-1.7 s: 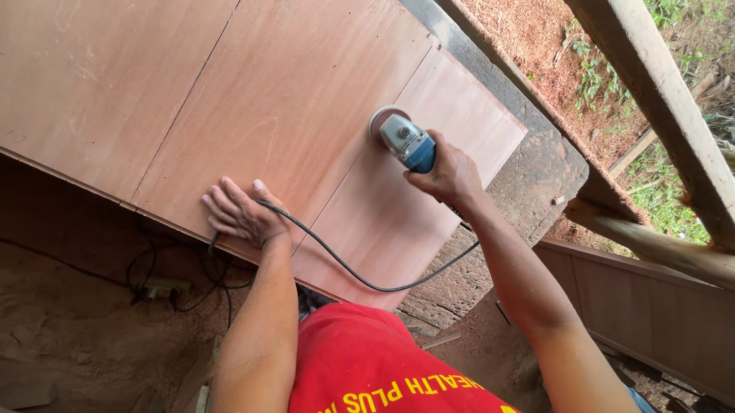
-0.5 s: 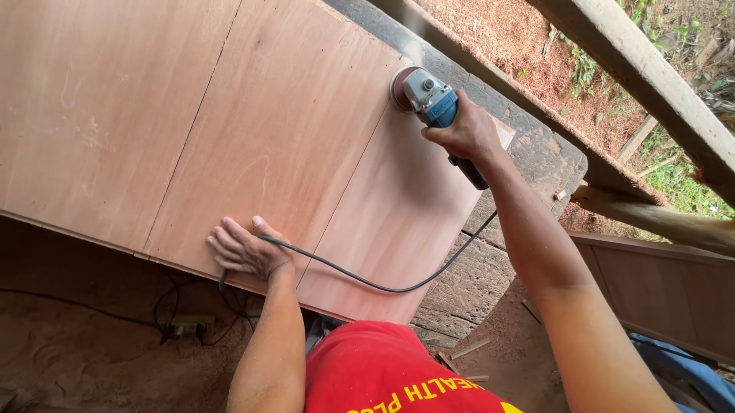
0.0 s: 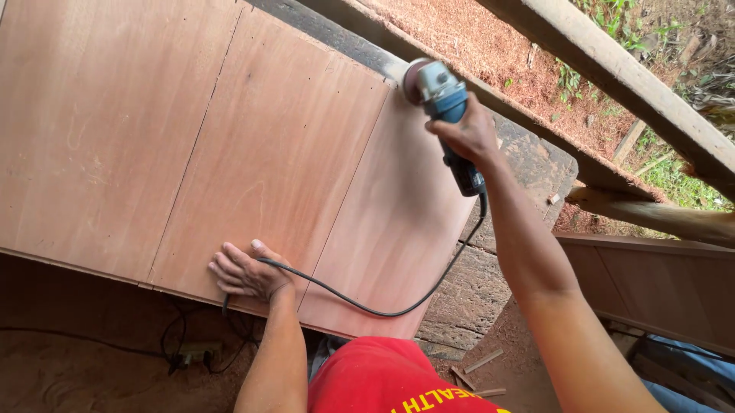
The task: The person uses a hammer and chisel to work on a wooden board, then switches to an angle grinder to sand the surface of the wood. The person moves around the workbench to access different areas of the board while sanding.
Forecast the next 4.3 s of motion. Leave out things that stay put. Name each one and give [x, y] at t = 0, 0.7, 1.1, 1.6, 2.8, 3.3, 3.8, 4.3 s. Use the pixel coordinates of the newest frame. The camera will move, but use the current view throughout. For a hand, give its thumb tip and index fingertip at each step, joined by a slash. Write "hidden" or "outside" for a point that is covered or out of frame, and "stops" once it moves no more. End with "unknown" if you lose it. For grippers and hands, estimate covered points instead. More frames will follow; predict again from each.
blue angle grinder: [448, 112] [405, 163] [414, 149] [451, 105] [417, 123] [445, 119] [410, 143] [364, 215]
black power cord: [373, 312] [374, 311] [376, 311] [375, 321] [385, 304] [372, 333] [374, 333] [356, 361]
left hand: [256, 240]/[225, 245] [258, 239]/[227, 244] [259, 240]/[227, 245] [260, 240]/[228, 245] [259, 239]/[227, 243] [261, 239]/[228, 242] [261, 239]/[229, 242] [261, 269]/[235, 261]
right hand: [431, 125]/[453, 100] [400, 185]/[411, 145] [403, 173]/[417, 137] [431, 116]/[449, 95] [403, 146]/[418, 109] [427, 126]/[444, 108] [395, 160]/[414, 130] [359, 237]/[371, 195]

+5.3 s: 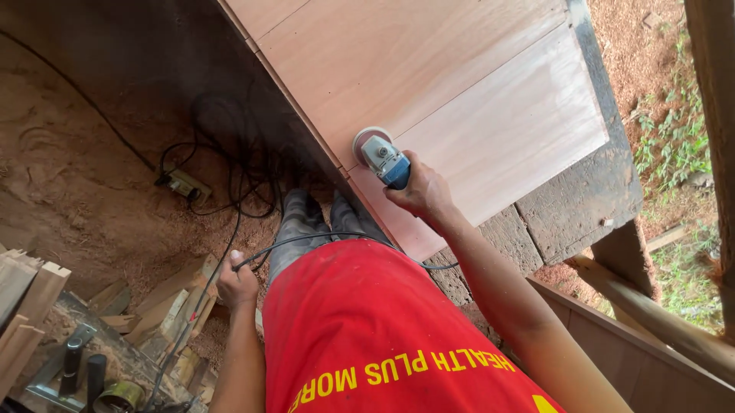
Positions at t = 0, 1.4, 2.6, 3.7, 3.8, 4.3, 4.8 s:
blue angle grinder: [393, 171] [522, 109] [439, 198] [346, 197] [345, 196] [330, 169] [290, 106]
black power cord: [304, 237] [312, 230] [213, 110] [264, 264] [264, 264] [248, 227] [214, 179]
left hand: [237, 251]/[240, 254] [223, 238]/[229, 239] outside [341, 199]/[325, 208] [348, 190]/[331, 202] [337, 155]/[319, 174] [289, 93]/[279, 119]
right hand: [387, 190]/[402, 153] [503, 108]/[529, 102] [424, 192]/[440, 192] [332, 192]/[366, 204] [333, 186]/[365, 198] [321, 156]/[351, 170] [272, 91]/[311, 106]

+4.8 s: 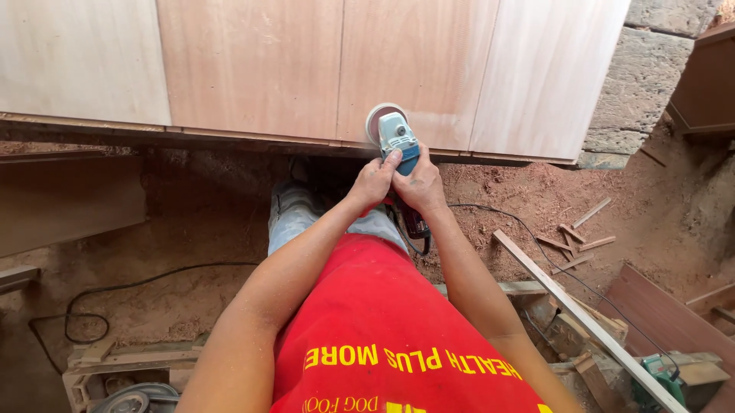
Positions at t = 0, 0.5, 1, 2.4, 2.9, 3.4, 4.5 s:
blue angle grinder: [402, 158] [325, 150] [347, 156] [467, 172] [502, 169] [464, 145] [357, 130]
black power cord: [423, 252] [145, 276] [145, 276] [478, 257] [487, 255] [466, 239] [396, 219]
left hand: [398, 152]/[398, 172] [314, 150]/[335, 158] [337, 153]/[352, 165] [465, 166]/[458, 188] [506, 157]/[484, 173] [468, 132]/[454, 155] [347, 123]/[357, 137]
right hand: [388, 164]/[413, 143] [313, 164]/[338, 130] [335, 168]/[362, 134] [460, 177]/[483, 157] [495, 171]/[517, 153] [456, 149]/[474, 135] [346, 139]/[368, 105]

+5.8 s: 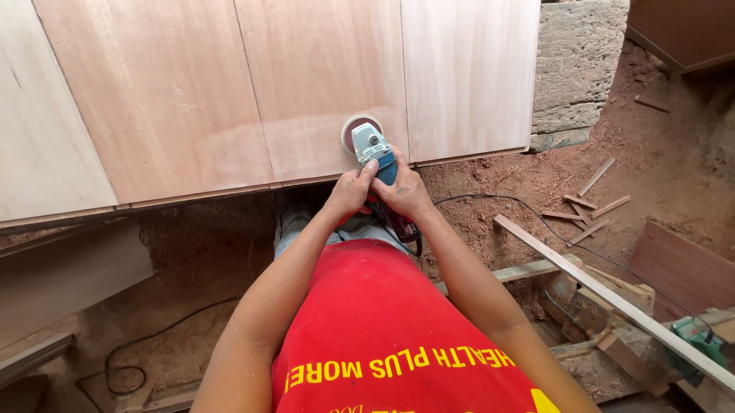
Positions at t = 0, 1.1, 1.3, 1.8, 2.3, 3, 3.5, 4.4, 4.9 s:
blue angle grinder: [380, 168] [441, 151] [425, 132] [387, 126] [331, 130] [234, 137] [256, 151] [401, 142] [449, 140]
black power cord: [418, 252] [460, 244] [454, 230] [400, 226] [332, 228] [259, 227] [281, 239] [435, 220] [467, 224]
left hand: [373, 162]/[378, 183] [443, 141]/[431, 156] [420, 122]/[415, 141] [382, 113]/[383, 135] [320, 120]/[332, 135] [223, 136]/[246, 142] [245, 149]/[266, 158] [397, 140]/[399, 160] [446, 134]/[441, 152]
right hand: [372, 179]/[394, 142] [435, 151]/[449, 142] [417, 133]/[436, 110] [378, 128]/[398, 104] [319, 134]/[340, 108] [221, 150]/[242, 110] [244, 163]/[266, 123] [393, 149]/[412, 118] [440, 141]/[458, 122]

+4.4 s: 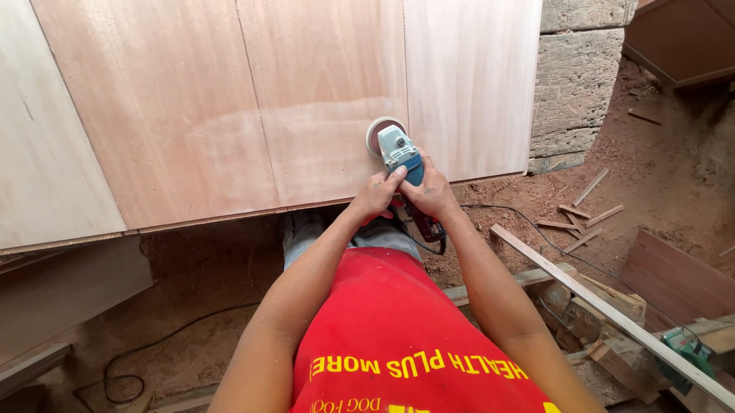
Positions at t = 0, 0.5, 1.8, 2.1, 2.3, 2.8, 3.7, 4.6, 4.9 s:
blue angle grinder: [405, 169] [452, 166] [262, 139] [297, 123] [342, 123] [409, 121] [404, 91] [296, 96] [245, 99]
black power cord: [440, 252] [471, 256] [196, 317] [196, 317] [196, 317] [466, 205] [440, 179] [342, 176] [331, 186]
left hand: [402, 167]/[403, 184] [449, 160]/[443, 175] [251, 145]/[276, 142] [284, 125]/[306, 129] [331, 124]/[348, 130] [404, 114]/[411, 129] [399, 76]/[396, 100] [279, 89]/[300, 99] [230, 93]/[256, 98]
right hand: [398, 176]/[416, 145] [443, 169]/[460, 149] [264, 157]/[281, 111] [294, 141]/[312, 96] [337, 137]/[355, 96] [402, 127]/[421, 97] [397, 91]/[412, 71] [282, 105]/[302, 66] [233, 106]/[249, 64]

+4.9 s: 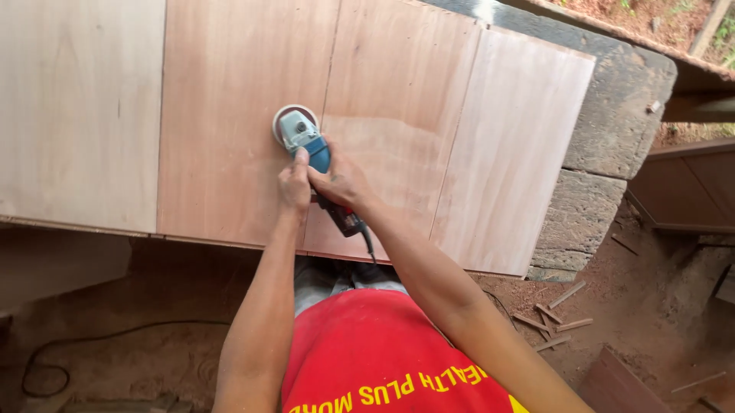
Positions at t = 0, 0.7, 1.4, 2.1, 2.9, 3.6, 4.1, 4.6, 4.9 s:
blue angle grinder: [314, 158] [364, 137] [444, 152] [492, 155] [418, 117] [355, 114] [343, 132] [545, 153] [490, 187]
black power cord: [374, 262] [396, 251] [479, 252] [501, 250] [451, 230] [410, 223] [327, 282] [268, 268] [320, 246]
left hand: [303, 150]/[320, 157] [357, 123]/[365, 142] [443, 139]/[441, 159] [503, 145]/[475, 159] [417, 100]/[410, 124] [346, 101]/[355, 121] [306, 234]/[355, 231] [60, 299]/[79, 308] [155, 156]/[141, 164]
right hand: [305, 165]/[327, 132] [353, 143]/[380, 117] [436, 153]/[456, 136] [490, 152]/[500, 147] [409, 114]/[425, 105] [344, 117]/[370, 92] [347, 120]/[334, 116] [553, 155]/[523, 144] [489, 181]/[487, 168]

